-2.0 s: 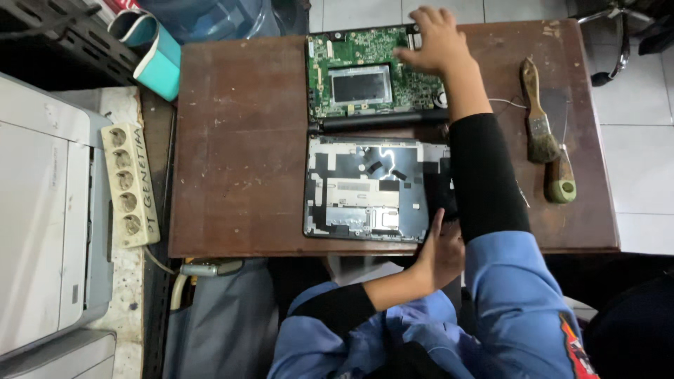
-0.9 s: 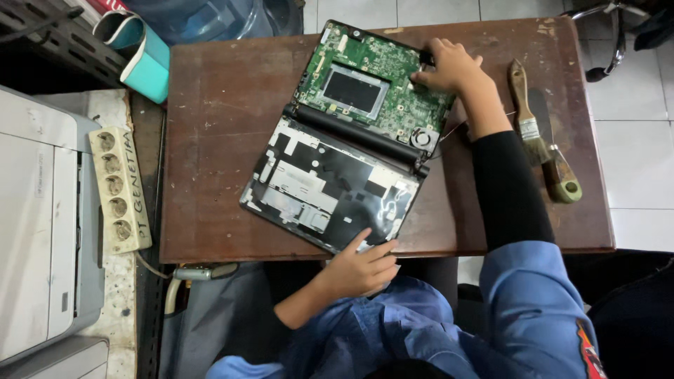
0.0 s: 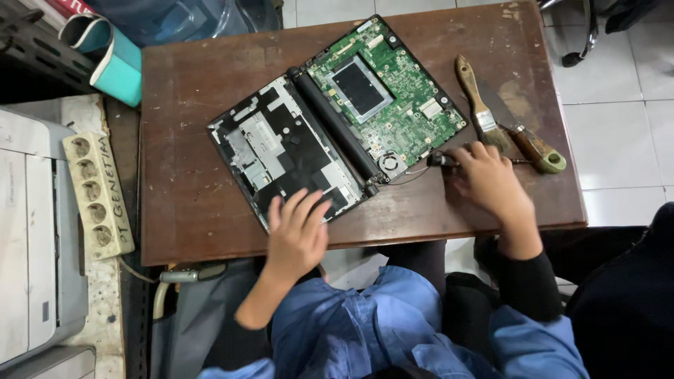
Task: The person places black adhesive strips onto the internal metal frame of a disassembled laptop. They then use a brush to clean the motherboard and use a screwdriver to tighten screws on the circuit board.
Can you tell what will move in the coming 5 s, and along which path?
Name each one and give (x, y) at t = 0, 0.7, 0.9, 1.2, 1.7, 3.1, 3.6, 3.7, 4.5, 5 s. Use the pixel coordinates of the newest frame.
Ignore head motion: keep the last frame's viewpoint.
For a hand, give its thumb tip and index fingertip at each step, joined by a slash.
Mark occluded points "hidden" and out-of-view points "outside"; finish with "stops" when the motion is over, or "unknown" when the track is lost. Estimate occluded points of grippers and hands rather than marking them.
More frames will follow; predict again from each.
open disassembled laptop: (335, 128) (336, 132) (336, 132) (336, 132) (337, 132) (341, 159) (342, 159) (340, 158) (344, 159) (351, 150)
black and grey screwdriver: (463, 160) (484, 77) (484, 67) (509, 96) (508, 88) stops
left hand: (323, 224)/(331, 204) (418, 169)/(413, 149) (414, 171)/(413, 150) (414, 174)/(414, 153) (325, 238)/(297, 213) (301, 190)/(298, 164) (285, 196)/(256, 167) (298, 232)/(251, 189) (269, 158)/(253, 140) (280, 131)/(281, 118)
right hand: (456, 181)/(460, 155) (463, 83)/(485, 64) (469, 86)/(490, 61) (464, 79)/(489, 49) (379, 91)/(392, 57) (414, 174)/(446, 167) (416, 179)/(426, 155) (416, 182)/(424, 153) (423, 106)/(432, 97) (422, 115)/(432, 104)

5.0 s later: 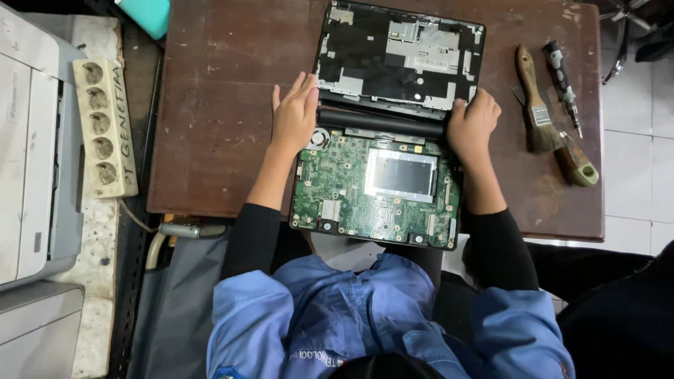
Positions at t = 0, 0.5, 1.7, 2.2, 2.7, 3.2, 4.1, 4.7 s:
wooden-handled paintbrush: (535, 101) (535, 101) (496, 93) (506, 90) (534, 249) (396, 247) (450, 214) (536, 144)
thin white wire: (523, 162) (523, 162) (282, 162) (285, 164) (247, 160) stops
left hand: (317, 90)/(317, 78) (310, 97)/(314, 92) (275, 183)/(275, 180) (273, 177)/(276, 177) (315, 210)/(307, 189) (335, 245)/(329, 208) stops
right hand: (462, 103)/(474, 93) (458, 90)/(470, 80) (512, 122)/(524, 114) (517, 119)/(526, 119) (513, 214)/(503, 204) (383, 220)/(378, 229) (447, 209)/(446, 219) (475, 142)/(485, 150)

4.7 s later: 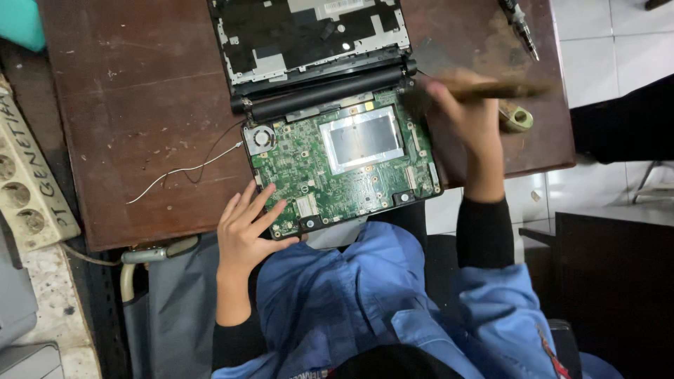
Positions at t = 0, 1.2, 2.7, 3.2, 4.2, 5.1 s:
wooden-handled paintbrush: (476, 93) (356, 141) (485, 97) (499, 163) (487, 204) (415, 271)
right hand: (422, 97)/(434, 102) (323, 127)/(325, 131) (445, 111)/(429, 103) (458, 165)/(447, 165) (457, 193)/(445, 174) (378, 249)/(384, 222)

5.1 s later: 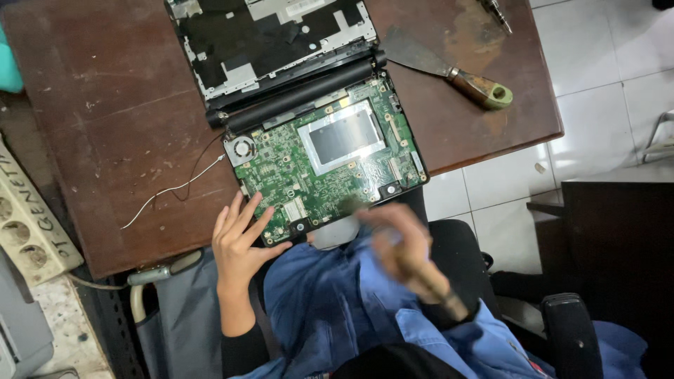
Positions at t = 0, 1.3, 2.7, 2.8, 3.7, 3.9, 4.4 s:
wooden-handled paintbrush: (405, 258) (271, 163) (257, 140) (267, 129) (387, 78) (310, 146) (485, 122)
left hand: (295, 239)/(275, 209) (278, 241)/(256, 219) (259, 196)/(233, 175) (264, 195)/(244, 176) (264, 192)/(251, 176) stops
right hand: (366, 240)/(369, 213) (242, 177)/(253, 176) (224, 145)/(232, 152) (242, 130)/(247, 135) (344, 87)/(347, 87) (282, 142)/(286, 143) (442, 131)/(442, 128)

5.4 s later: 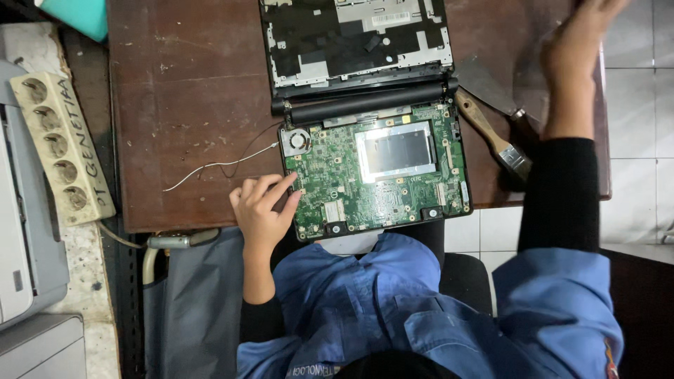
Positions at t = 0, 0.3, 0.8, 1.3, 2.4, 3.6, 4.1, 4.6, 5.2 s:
black and grey screwdriver: (610, 97) (633, 124) (398, 110) (393, 110) (346, 150) (357, 134) (330, 167) (338, 136) (348, 156)
left hand: (299, 187)/(296, 176) (297, 187)/(295, 177) (296, 188)/(295, 177) (294, 188)/(294, 177) (363, 157)/(346, 145) (352, 151)/(342, 151) (334, 169)/(341, 168) (348, 157)/(326, 161) (337, 165)/(335, 164)
right hand: (576, 31)/outside (651, 91)/(622, 115) (360, 123)/(374, 111) (357, 123)/(371, 116) (361, 167)/(339, 110) (344, 129)/(343, 124) (339, 183)/(347, 192) (322, 124)/(319, 140) (356, 162)/(357, 173)

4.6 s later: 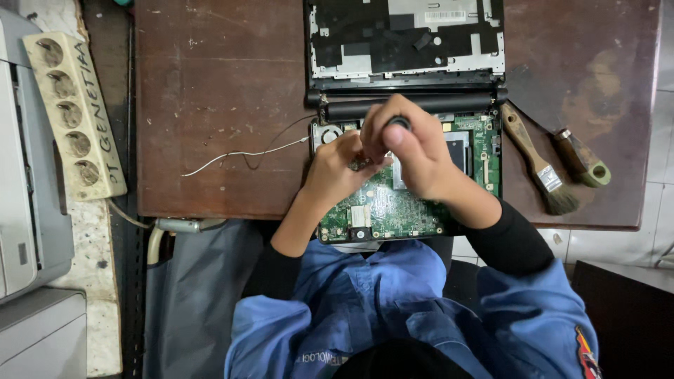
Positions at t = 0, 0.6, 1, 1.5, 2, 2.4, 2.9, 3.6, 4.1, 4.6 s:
black and grey screwdriver: (384, 139) (391, 161) (387, 160) (379, 161) (381, 169) (400, 152) (400, 143) (390, 161) (368, 158) (522, 104)
left hand: (386, 160)/(362, 162) (372, 166)/(370, 165) (376, 166)/(374, 165) (376, 166)/(369, 167) (377, 167)/(377, 172) (372, 161)/(373, 163) (375, 162)/(377, 164) (368, 166)/(373, 163) (378, 166)/(370, 161) (403, 143)/(413, 137)
right hand: (385, 131)/(372, 145) (416, 175)/(409, 184) (363, 168)/(365, 137) (375, 164)/(377, 151) (385, 184)/(379, 175) (367, 169)/(378, 141) (393, 156)/(377, 150) (382, 172)/(386, 168) (370, 175)/(370, 153) (514, 97)/(539, 86)

